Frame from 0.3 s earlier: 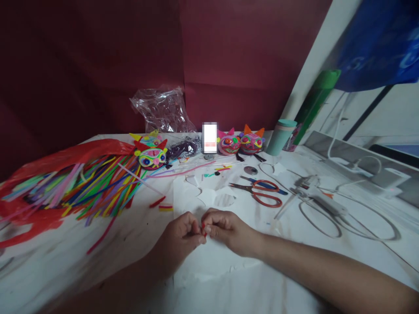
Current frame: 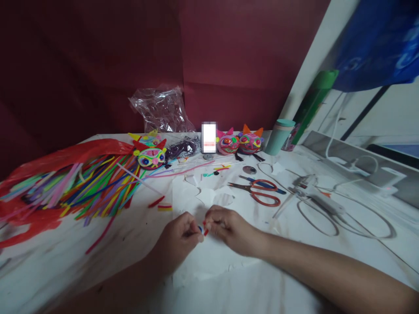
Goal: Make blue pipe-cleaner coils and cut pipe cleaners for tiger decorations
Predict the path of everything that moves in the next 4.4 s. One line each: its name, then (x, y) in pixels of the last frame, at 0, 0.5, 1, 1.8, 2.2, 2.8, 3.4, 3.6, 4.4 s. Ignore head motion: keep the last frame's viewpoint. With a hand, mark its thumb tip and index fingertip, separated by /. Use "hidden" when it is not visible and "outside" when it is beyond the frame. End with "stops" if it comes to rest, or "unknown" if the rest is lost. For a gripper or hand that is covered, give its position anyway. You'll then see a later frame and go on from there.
short red pipe-cleaner piece: (206, 232) (234, 212) (228, 216) (228, 215) (228, 212) (228, 212) (230, 215) (236, 208) (241, 196)
left hand: (199, 236)/(194, 235) (206, 249)/(213, 256) (208, 247)/(220, 245) (215, 230)/(222, 233) stops
right hand: (208, 220)/(210, 231) (236, 207)/(239, 213) (231, 218)/(226, 217) (226, 220)/(224, 217) (255, 182)/(250, 182) (244, 197)/(238, 195) (231, 214)/(228, 213) (240, 205)/(238, 207) (315, 192)/(321, 192)

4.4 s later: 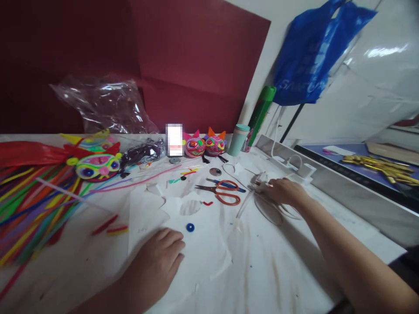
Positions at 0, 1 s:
white hot glue gun: (263, 186) (227, 219)
right hand: (267, 190)/(271, 189) (230, 231)/(226, 237)

